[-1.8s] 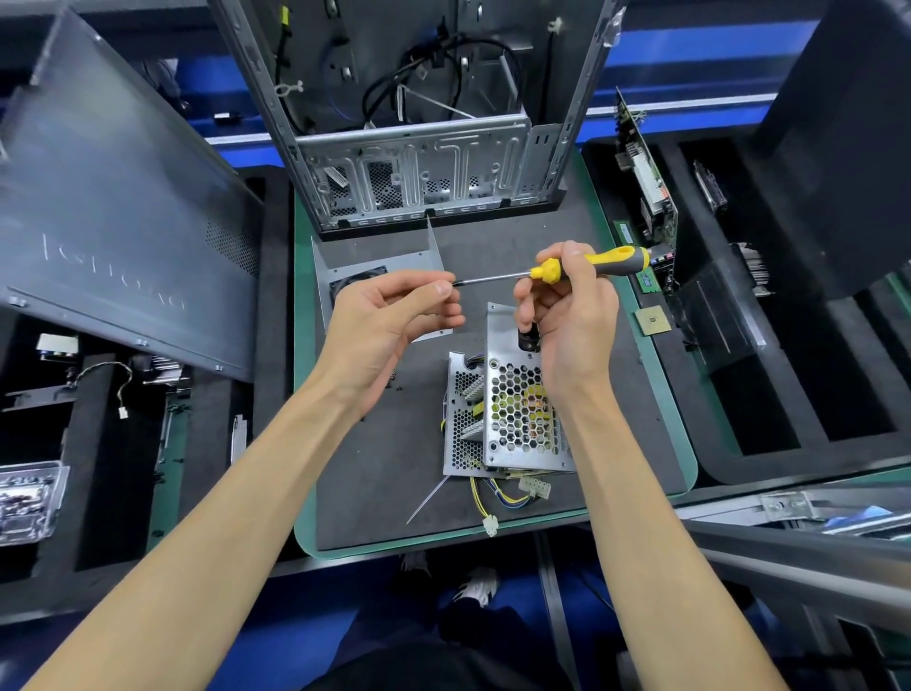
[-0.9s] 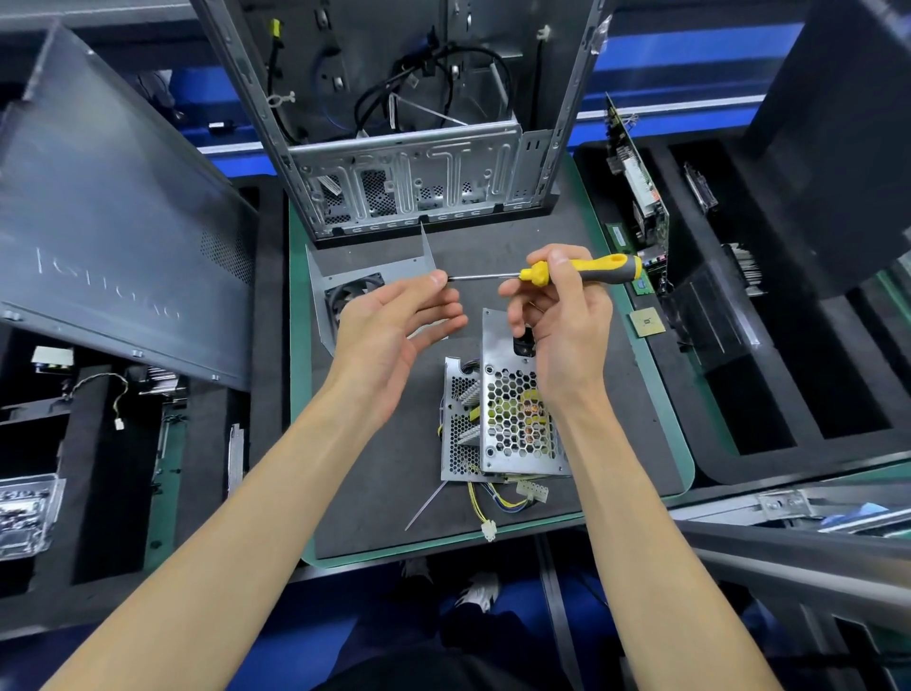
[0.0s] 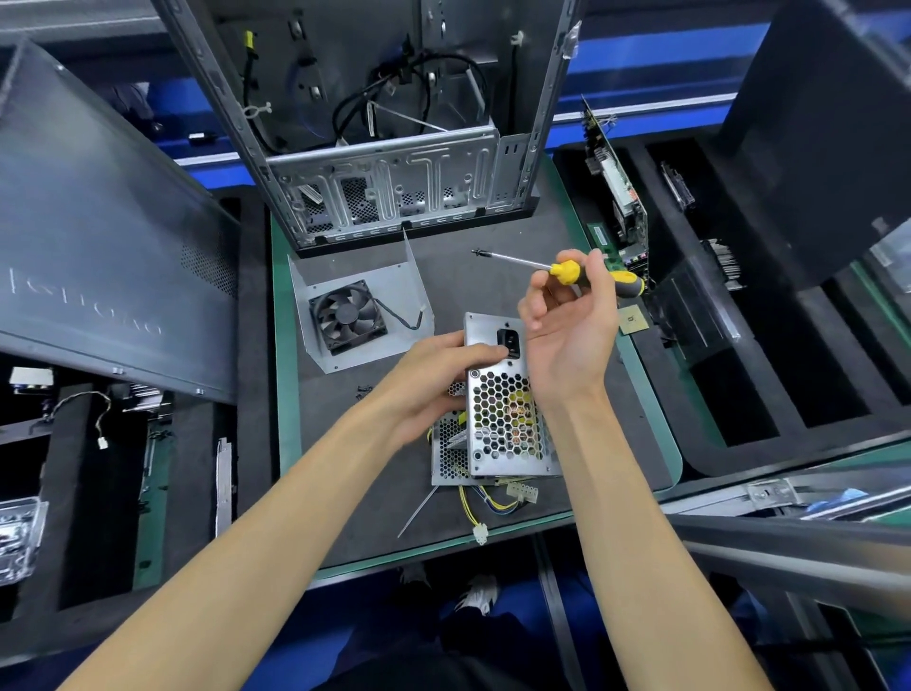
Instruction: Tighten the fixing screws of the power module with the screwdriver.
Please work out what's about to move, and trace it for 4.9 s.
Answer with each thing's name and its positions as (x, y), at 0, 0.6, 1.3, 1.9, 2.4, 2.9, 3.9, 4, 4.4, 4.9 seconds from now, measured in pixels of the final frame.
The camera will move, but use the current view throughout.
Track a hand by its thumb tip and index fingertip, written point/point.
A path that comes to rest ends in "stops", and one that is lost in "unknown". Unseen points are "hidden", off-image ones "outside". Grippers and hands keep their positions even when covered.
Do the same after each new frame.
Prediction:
yellow and black screwdriver: (567, 271) (563, 270) (561, 269) (550, 264) (549, 263) (579, 240) (528, 258) (531, 260) (528, 253) (489, 261)
small black screw: (481, 252) (474, 256) (473, 256) (462, 252) (461, 253) (495, 311) (484, 318) stops
left hand: (504, 355)/(514, 350) (491, 346)/(501, 347) (494, 342)/(501, 331) (481, 342)/(501, 333) (481, 341)/(496, 332) (470, 349)/(491, 338) (478, 345)/(489, 339) (475, 344)/(490, 338) (478, 345)/(495, 333) (477, 345)/(497, 341)
right hand: (585, 254)/(553, 265) (580, 253)/(549, 264) (579, 252)/(548, 262) (565, 246)/(535, 256) (564, 243)/(534, 255) (560, 207)/(554, 235) (493, 249)/(496, 279) (488, 265)/(500, 286) (497, 285)/(494, 293) (461, 269)/(504, 309)

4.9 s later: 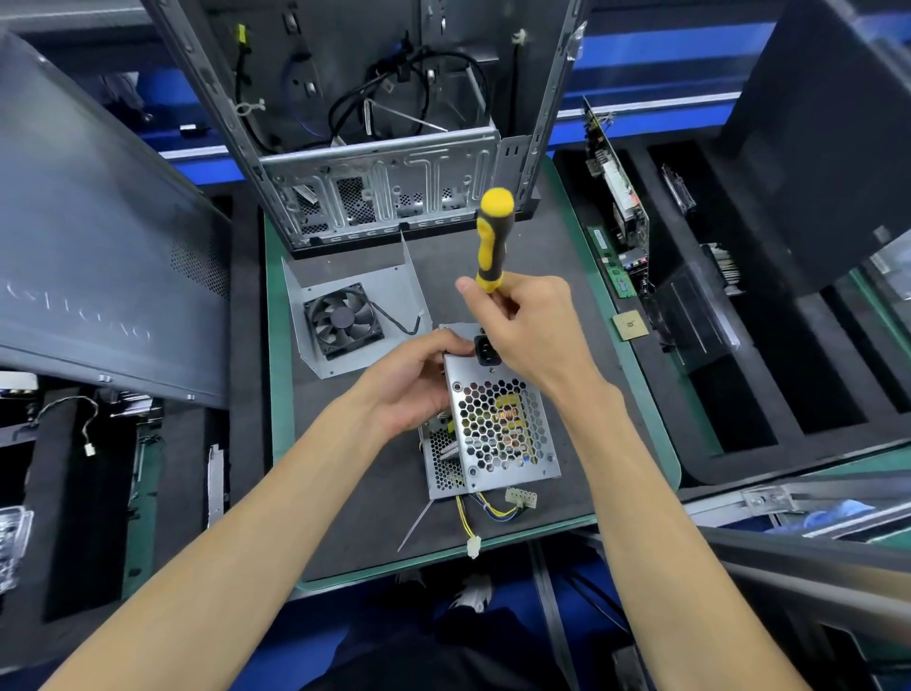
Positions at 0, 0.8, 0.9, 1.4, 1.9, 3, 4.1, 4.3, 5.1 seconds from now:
yellow and black screwdriver: (491, 271) (538, 269) (542, 280) (481, 260) (484, 260) (528, 238) (539, 239) (530, 265) (525, 275)
left hand: (478, 354)/(498, 351) (473, 355)/(492, 343) (473, 354)/(493, 342) (470, 334)/(480, 333) (497, 219)/(446, 200) (572, 232)/(587, 208) (562, 234)/(588, 212) (553, 227)/(594, 179) (547, 244)/(585, 204)
right hand: (462, 278)/(506, 320) (482, 307)/(490, 328) (475, 304)/(513, 332) (454, 287)/(506, 328) (458, 289)/(509, 324) (467, 302)/(506, 315) (483, 304)/(487, 311) (480, 303)/(504, 319) (485, 298)/(492, 317)

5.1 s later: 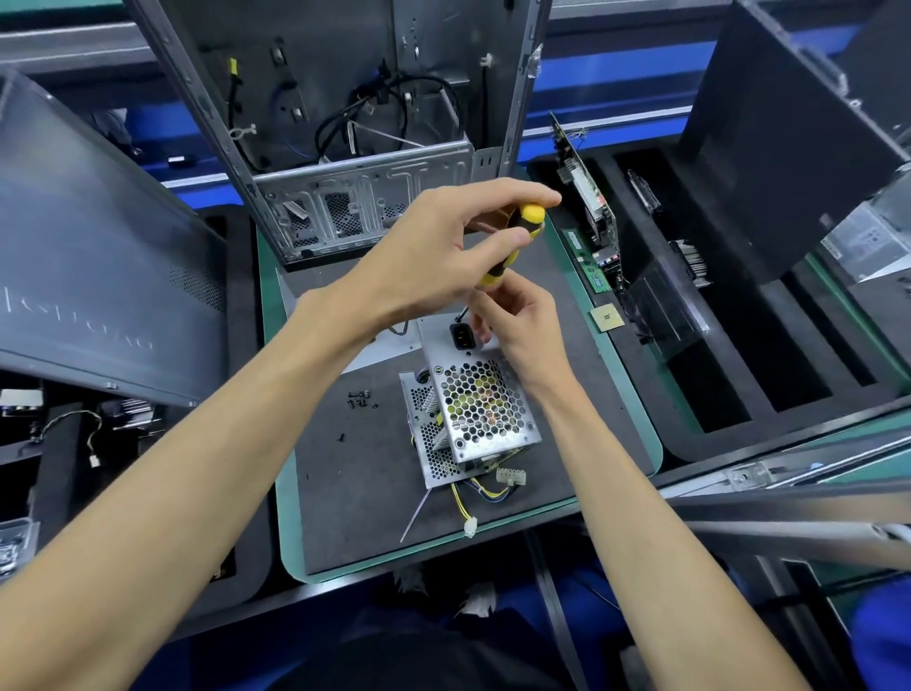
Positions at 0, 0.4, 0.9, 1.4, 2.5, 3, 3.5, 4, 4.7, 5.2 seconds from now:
yellow and black screwdriver: (498, 265) (509, 259) (521, 264) (529, 265) (528, 270) (536, 255) (522, 276) (513, 282) (495, 283) (493, 284)
small black screw: hidden hidden hidden (362, 398) (445, 297) (464, 312) (481, 354) (474, 354) hidden hidden
left hand: (514, 233)/(545, 197) (338, 358)/(363, 359) (356, 393)/(360, 396) (355, 392)/(359, 393) (432, 304)/(439, 300) (447, 330)/(434, 325) (446, 337)/(449, 337) (446, 338)/(449, 339) (523, 296)/(493, 256) (530, 284)/(537, 237)
right hand: (465, 291)/(473, 307) (479, 284)/(463, 295) (483, 283)/(463, 300) (490, 283)/(471, 299) (482, 285)/(461, 283) (500, 283)/(480, 292) (497, 307)/(490, 324) (489, 313)/(479, 326) (469, 327)/(491, 343) (475, 331)/(482, 343)

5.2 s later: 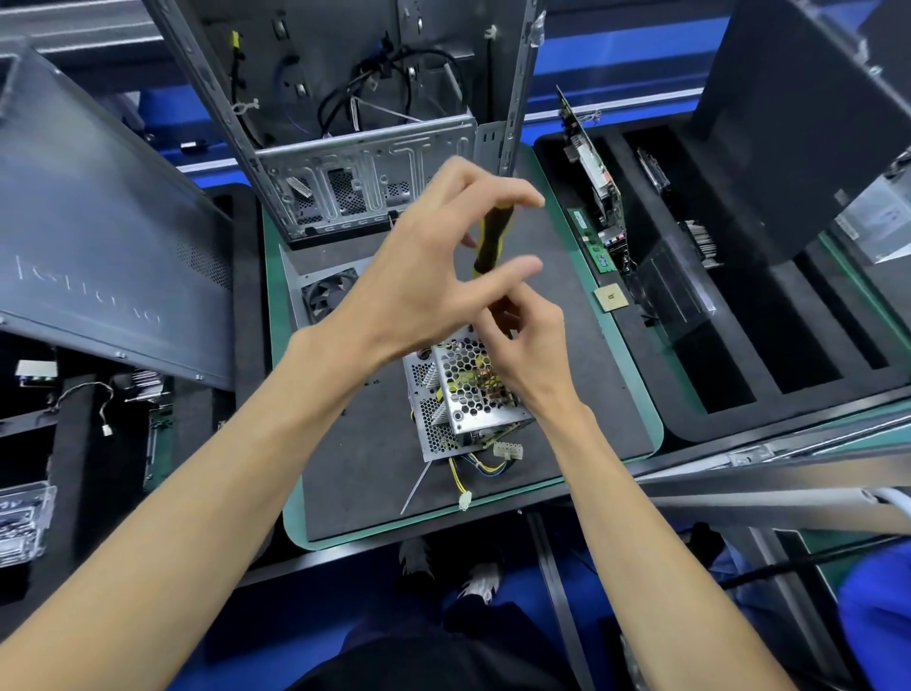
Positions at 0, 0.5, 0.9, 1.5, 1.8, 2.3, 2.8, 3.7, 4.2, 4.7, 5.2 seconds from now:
yellow and black screwdriver: (488, 252) (505, 264) (504, 262) (521, 276) (493, 287) (522, 274) (513, 264) (570, 284) (551, 286) (535, 309) (533, 308)
left hand: (522, 249)/(530, 202) (494, 193)/(449, 165) (453, 318)/(455, 334) (447, 321)/(447, 325) (443, 300)/(440, 318) (535, 266)/(546, 229) (525, 258)/(529, 197) (409, 340)/(376, 358) (432, 402)/(418, 407) (416, 395)/(388, 401) (424, 374)/(399, 387)
right hand: (472, 303)/(479, 315) (480, 298)/(472, 309) (488, 299)/(468, 301) (482, 305)/(490, 313) (459, 310)/(481, 321) (471, 311)/(468, 299) (464, 298)/(476, 325) (529, 283)/(516, 311) (496, 316)/(544, 322) (506, 321)/(527, 340) (507, 302)/(516, 335)

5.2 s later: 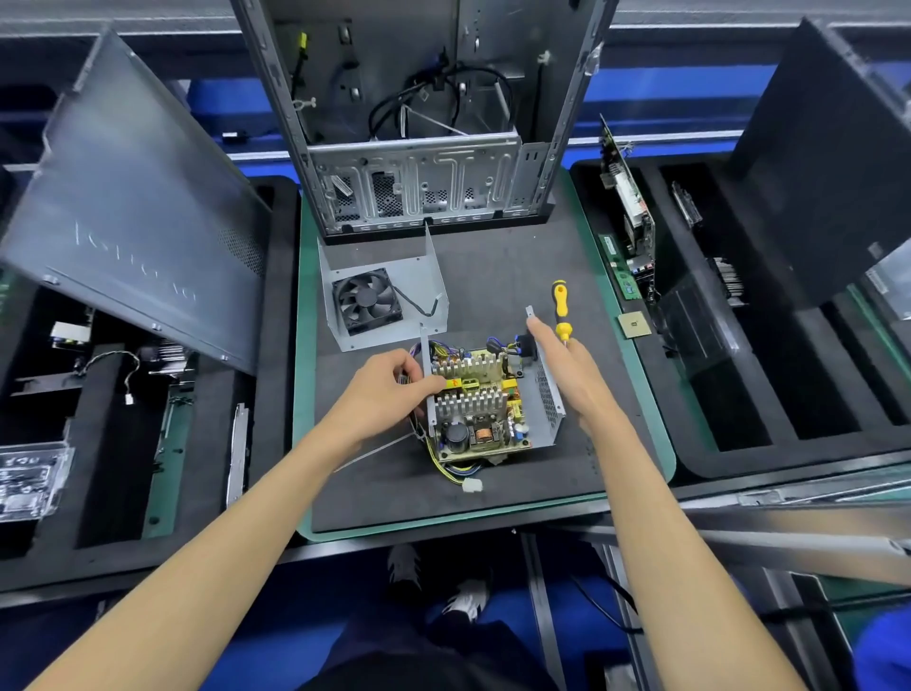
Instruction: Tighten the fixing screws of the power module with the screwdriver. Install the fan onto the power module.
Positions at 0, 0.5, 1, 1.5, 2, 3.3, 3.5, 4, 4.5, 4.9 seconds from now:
yellow and black screwdriver: (564, 325) (540, 280) (505, 275) (490, 298) (500, 293) stops
metal power supply module: (487, 396) (495, 393) (497, 400) (497, 400) (497, 400) (497, 400) (497, 400) (506, 402) (504, 404) (485, 398)
black cooling fan: (366, 299) (366, 299) (384, 292) (375, 304) (407, 243) (513, 278) (525, 332) (549, 374) (547, 384) (535, 370)
left hand: (446, 379)/(420, 389) (443, 349)/(411, 376) (390, 306)/(388, 279) (386, 322)/(384, 267) (434, 246)/(424, 206) (525, 304)/(492, 246) (540, 370)/(512, 303) (560, 414)/(535, 344) (562, 422)/(531, 347) (473, 320)/(498, 293)
right hand: (534, 318)/(538, 351) (556, 296)/(535, 310) (528, 279)/(515, 289) (508, 306)/(497, 301) (513, 228)/(500, 231) (559, 242)/(521, 264) (584, 275)/(549, 293) (547, 313)/(529, 331) (528, 327)/(524, 340) (515, 387)/(524, 343)

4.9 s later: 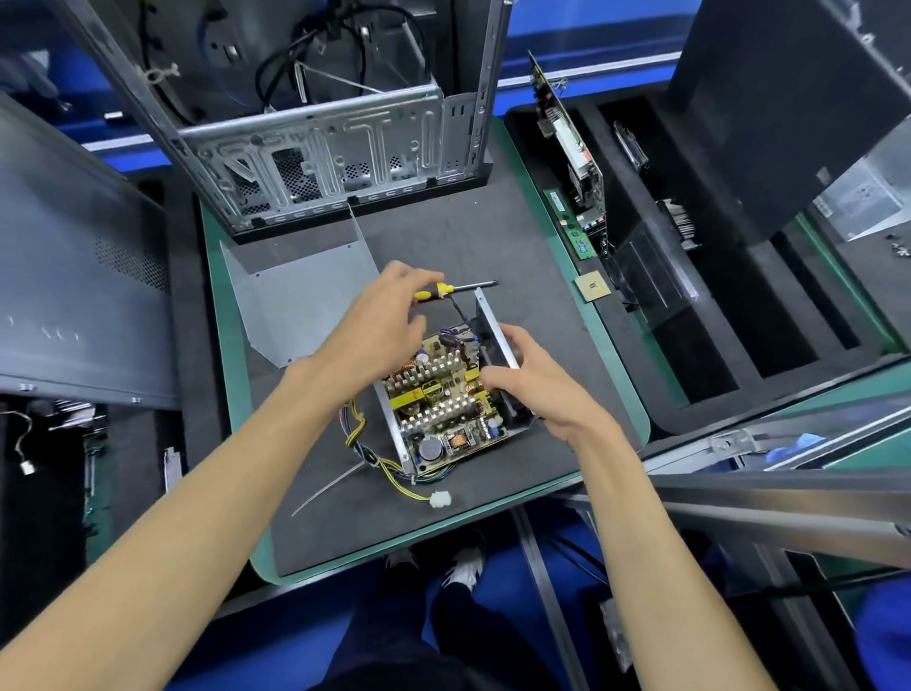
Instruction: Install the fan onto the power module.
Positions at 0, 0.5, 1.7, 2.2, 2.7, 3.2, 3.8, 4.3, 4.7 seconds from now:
metal power supply module: (447, 392) (437, 399) (429, 399) (430, 402) (429, 405) stops
black cooling fan: (495, 359) (488, 360) (480, 363) stops
left hand: (420, 314)/(443, 279) (424, 328)/(424, 339) (403, 339)/(425, 339) (427, 320)/(436, 317) (430, 328)/(437, 325) (427, 327)/(435, 325) (421, 330)/(432, 333) stops
right hand: (477, 382)/(480, 328) (470, 392)/(476, 311) (470, 398)/(465, 297) (472, 401)/(463, 302) (471, 401)/(461, 302) stops

